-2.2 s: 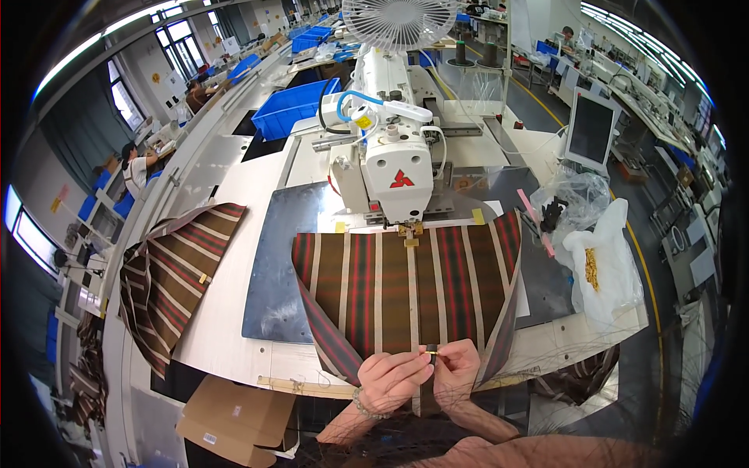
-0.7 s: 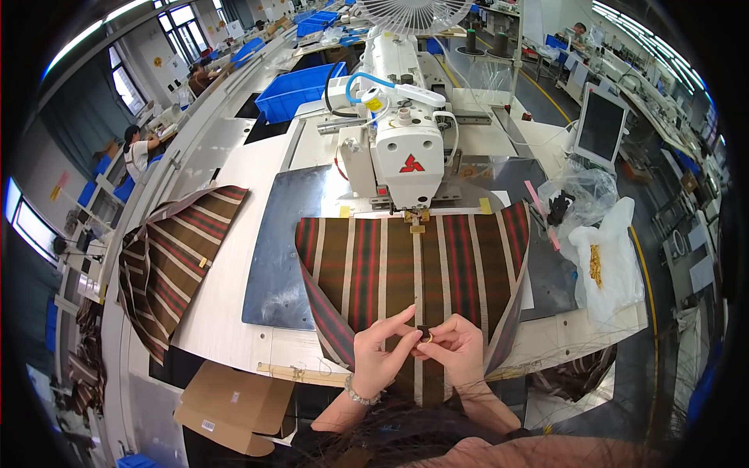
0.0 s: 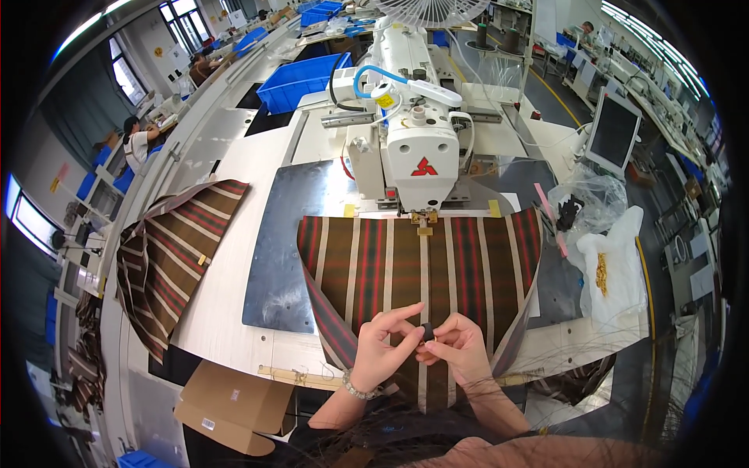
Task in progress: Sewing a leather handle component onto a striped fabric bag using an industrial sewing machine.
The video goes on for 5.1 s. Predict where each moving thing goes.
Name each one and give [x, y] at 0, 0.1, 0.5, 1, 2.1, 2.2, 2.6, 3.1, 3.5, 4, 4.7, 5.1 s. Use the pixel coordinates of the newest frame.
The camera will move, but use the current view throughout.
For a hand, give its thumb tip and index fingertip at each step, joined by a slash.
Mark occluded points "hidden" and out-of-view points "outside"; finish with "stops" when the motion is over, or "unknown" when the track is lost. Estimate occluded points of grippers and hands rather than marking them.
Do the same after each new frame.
black leather loop with gold ring: [427, 333] [428, 331] [428, 322] [425, 280] [427, 232] stops
left hand: [419, 332]/[418, 304] [423, 330]/[424, 302] [430, 313]/[439, 306] [426, 269]/[427, 263] [411, 248]/[415, 223] [413, 248]/[416, 230] [411, 236]/[414, 232] [408, 239]/[417, 231] [409, 240]/[421, 231] [407, 235]/[408, 230] [409, 238]/[412, 235] [409, 237]/[414, 232]
right hand: [428, 344]/[440, 336] [431, 338]/[441, 331] [431, 325]/[436, 320] [435, 293]/[428, 283] [434, 236]/[433, 229] [433, 234]/[432, 229] [427, 237]/[430, 217] [432, 238]/[432, 224] [434, 238]/[432, 232] [437, 239]/[436, 233] [445, 238]/[434, 231] [432, 239]/[432, 231]

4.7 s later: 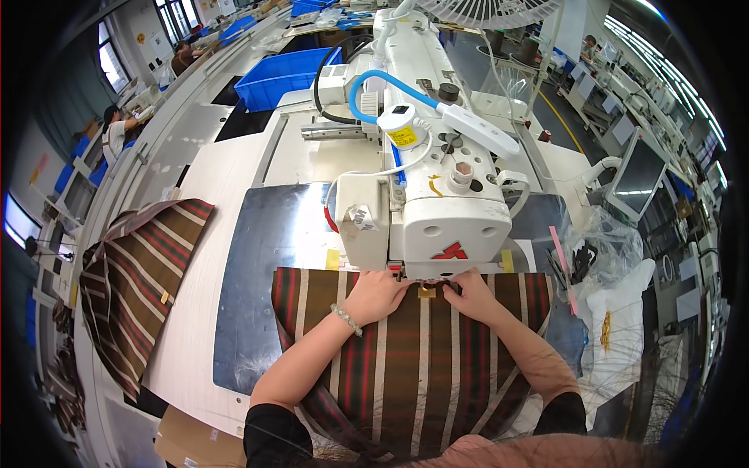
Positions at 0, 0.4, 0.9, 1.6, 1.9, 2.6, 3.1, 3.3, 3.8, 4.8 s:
left hand: [403, 288]/[407, 283] [404, 287]/[409, 280] [407, 286]/[389, 290] [404, 286]/[408, 282] [401, 288]/[411, 279] [402, 289]/[405, 284] [402, 286]/[406, 282] [402, 287]/[405, 285] [397, 288]/[404, 284] [390, 286]/[383, 281]
right hand: [447, 290]/[434, 282] [432, 293]/[432, 283] [435, 289]/[435, 282] [433, 293]/[434, 281] [431, 295]/[433, 283] [433, 290]/[433, 282] [449, 288]/[432, 284] [450, 286]/[431, 283] [446, 291]/[431, 285] [454, 276]/[448, 272]

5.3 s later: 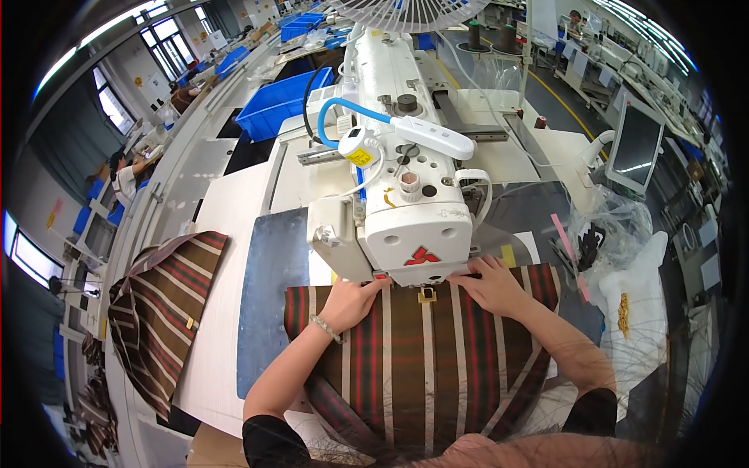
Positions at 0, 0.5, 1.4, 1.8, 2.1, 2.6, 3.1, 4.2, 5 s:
black leather loop with gold ring: [428, 294] [428, 294] [428, 294] [428, 294] [428, 294] [430, 293] [427, 293] [422, 315] [422, 315]
left hand: [378, 291]/[384, 281] [375, 294]/[391, 282] [384, 291]/[391, 287] [383, 292]/[391, 287] [383, 292]/[391, 286] [404, 304]/[418, 290] [420, 311]/[428, 298] [386, 293]/[396, 286] [384, 291]/[393, 285]

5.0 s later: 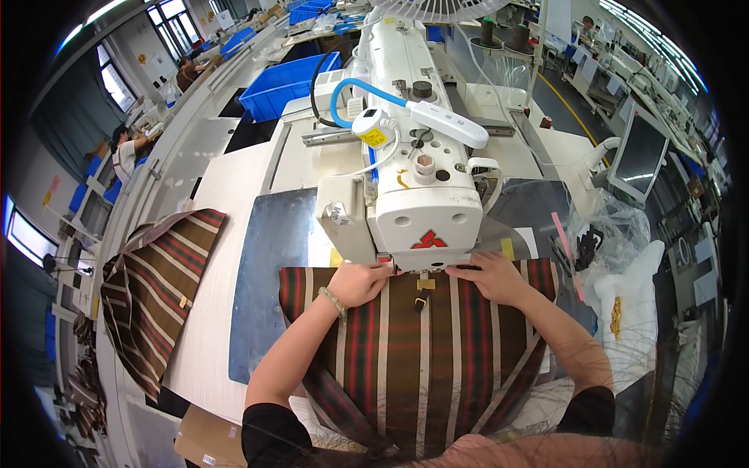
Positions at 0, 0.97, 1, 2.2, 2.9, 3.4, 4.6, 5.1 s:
black leather loop with gold ring: [420, 303] [420, 303] [420, 303] [420, 303] [420, 303] hidden [425, 276] [426, 274]
left hand: [382, 277]/[392, 272] [383, 278]/[390, 274] [383, 278]/[389, 274] [383, 275]/[391, 271] [385, 273]/[397, 270] [387, 271]/[401, 268] [391, 278]/[406, 270] [407, 281]/[421, 268]
right hand: [476, 275]/[449, 270] [478, 276]/[451, 270] [478, 276]/[450, 270] [479, 275]/[452, 271] [465, 284]/[452, 271] [426, 307]/[419, 295] [438, 280]/[431, 272] [453, 271]/[430, 271]

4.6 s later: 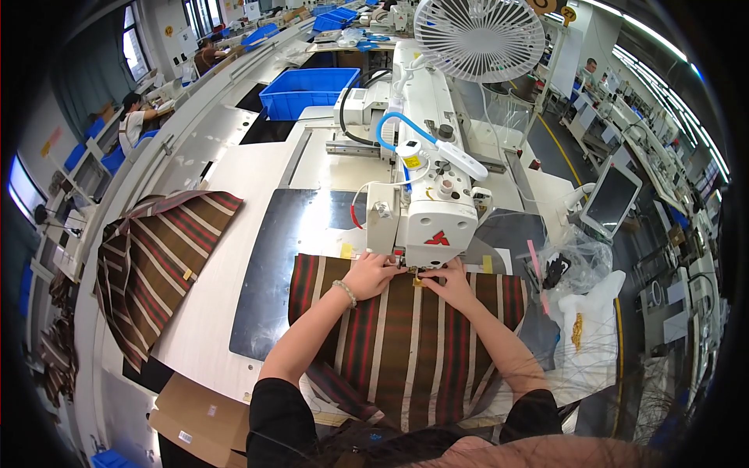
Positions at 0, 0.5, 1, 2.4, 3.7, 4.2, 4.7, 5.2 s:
left hand: [389, 276]/[402, 271] [401, 280]/[414, 271] [402, 280]/[414, 269] [405, 281]/[415, 272] [403, 280]/[411, 273] stops

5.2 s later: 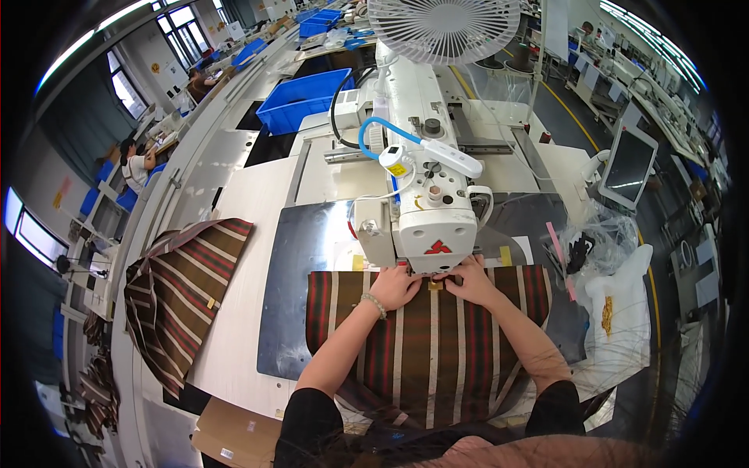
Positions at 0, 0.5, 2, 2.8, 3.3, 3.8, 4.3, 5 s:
left hand: [417, 283]/[421, 276] [417, 284]/[422, 275] [420, 283]/[426, 274] [419, 284]/[424, 277] [425, 285]/[425, 277] [429, 292]/[425, 278] stops

